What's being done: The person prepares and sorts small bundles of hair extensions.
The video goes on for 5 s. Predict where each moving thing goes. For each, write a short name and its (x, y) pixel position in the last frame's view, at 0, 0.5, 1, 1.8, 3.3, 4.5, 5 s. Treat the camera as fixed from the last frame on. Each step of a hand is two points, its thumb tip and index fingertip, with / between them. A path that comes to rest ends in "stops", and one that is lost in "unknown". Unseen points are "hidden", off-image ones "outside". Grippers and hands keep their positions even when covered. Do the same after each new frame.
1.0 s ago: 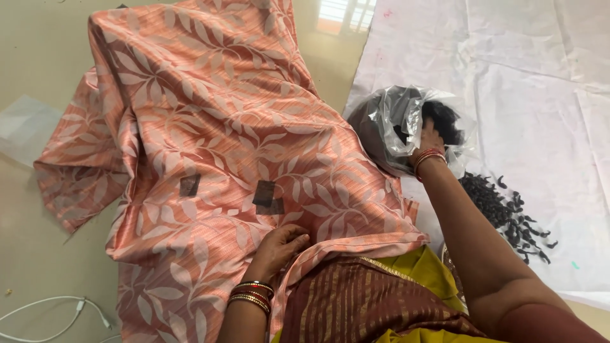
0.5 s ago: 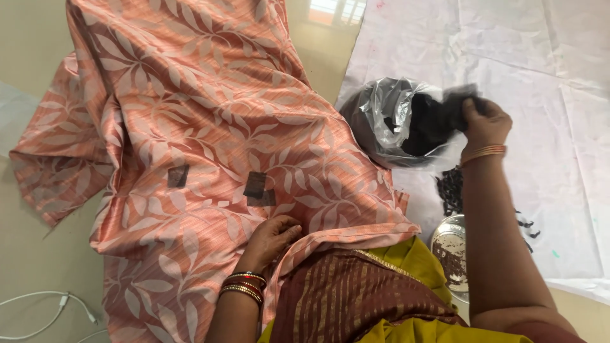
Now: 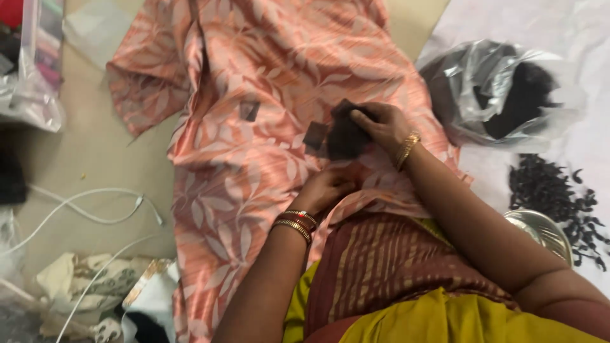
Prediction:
stack of black mesh squares: (347, 131) (324, 141) (324, 132) (317, 139) (310, 128) stops
left hand: (352, 187)/(350, 184) (354, 186)/(354, 182) (327, 139)/(320, 136) (313, 132)/(318, 139) (315, 139)/(324, 137) (329, 153)/(331, 151) (331, 157)/(334, 153)
right hand: (357, 112)/(353, 111) (348, 119)/(349, 113) (339, 139)/(341, 129) (349, 126)/(344, 115) (432, 142)/(435, 130) (486, 244)/(490, 239) (475, 236)/(476, 227)

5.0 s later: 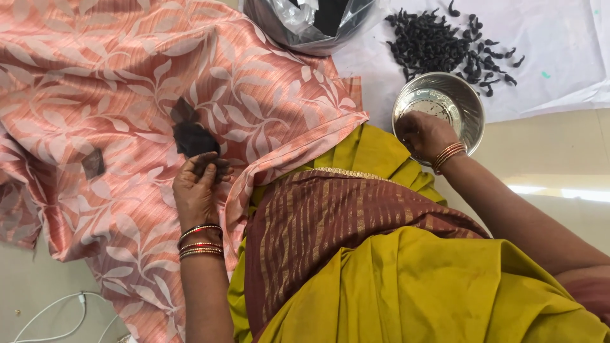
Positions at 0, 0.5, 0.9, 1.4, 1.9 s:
single black mesh square: (213, 169) (212, 162) (213, 161) (205, 161) (203, 161)
left hand: (213, 162)/(214, 155) (212, 163)/(212, 149) (211, 161)/(215, 151) (216, 157)/(217, 143) (214, 159)/(213, 148)
right hand: (406, 137)/(403, 128) (423, 114)/(427, 104) (289, 111)/(290, 98) (204, 161)/(194, 150) (201, 154)/(192, 148)

